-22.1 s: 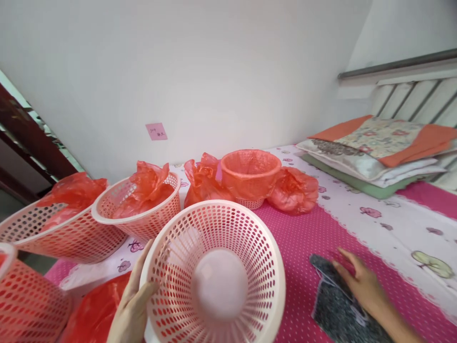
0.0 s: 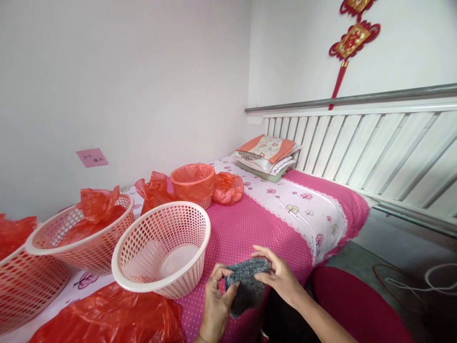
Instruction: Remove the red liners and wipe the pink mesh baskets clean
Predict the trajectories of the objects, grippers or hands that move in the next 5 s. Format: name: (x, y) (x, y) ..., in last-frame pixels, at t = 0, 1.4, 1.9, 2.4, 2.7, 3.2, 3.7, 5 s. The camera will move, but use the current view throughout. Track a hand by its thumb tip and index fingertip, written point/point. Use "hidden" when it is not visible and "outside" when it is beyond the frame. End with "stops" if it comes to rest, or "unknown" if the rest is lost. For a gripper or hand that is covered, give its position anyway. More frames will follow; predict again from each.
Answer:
empty pale pink mesh basket: (164, 251) (164, 251) (164, 251) (164, 251) (164, 251) (164, 251) (164, 251) (176, 253)
grey cleaning cloth: (247, 284) (242, 290) (245, 297) (250, 295) (251, 294) (249, 286) (243, 278) (275, 228)
left hand: (239, 277)/(235, 281) (226, 286)/(232, 282) (234, 284)/(232, 280) (240, 284)/(239, 269) (242, 286)/(242, 272) (246, 284)/(249, 279) (257, 312)/(266, 281) (143, 255)/(143, 236)
right hand: (254, 275)/(251, 249) (263, 288)/(256, 291) (264, 276)/(262, 283) (258, 267)/(259, 279) (259, 260)/(253, 262) (264, 258)/(256, 251) (253, 267)/(248, 271) (276, 227)/(279, 220)

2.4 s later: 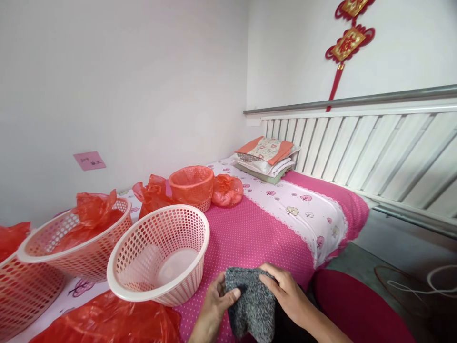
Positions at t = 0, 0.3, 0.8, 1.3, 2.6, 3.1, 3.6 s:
empty pale pink mesh basket: (160, 254) (160, 254) (160, 254) (160, 254) (174, 259) (192, 270) (194, 270)
grey cleaning cloth: (251, 302) (252, 302) (250, 293) (244, 284) (276, 232) (214, 209) (157, 243)
left hand: (241, 291)/(240, 275) (242, 293)/(242, 278) (246, 291)/(250, 285) (259, 320)/(267, 287) (140, 261)/(140, 241) (161, 253)/(166, 233) (162, 259)/(162, 240)
right hand: (258, 272)/(260, 285) (260, 265)/(254, 268) (264, 264)/(257, 256) (253, 273)/(249, 276) (276, 231)/(279, 224) (209, 217)/(208, 207) (168, 250)/(142, 237)

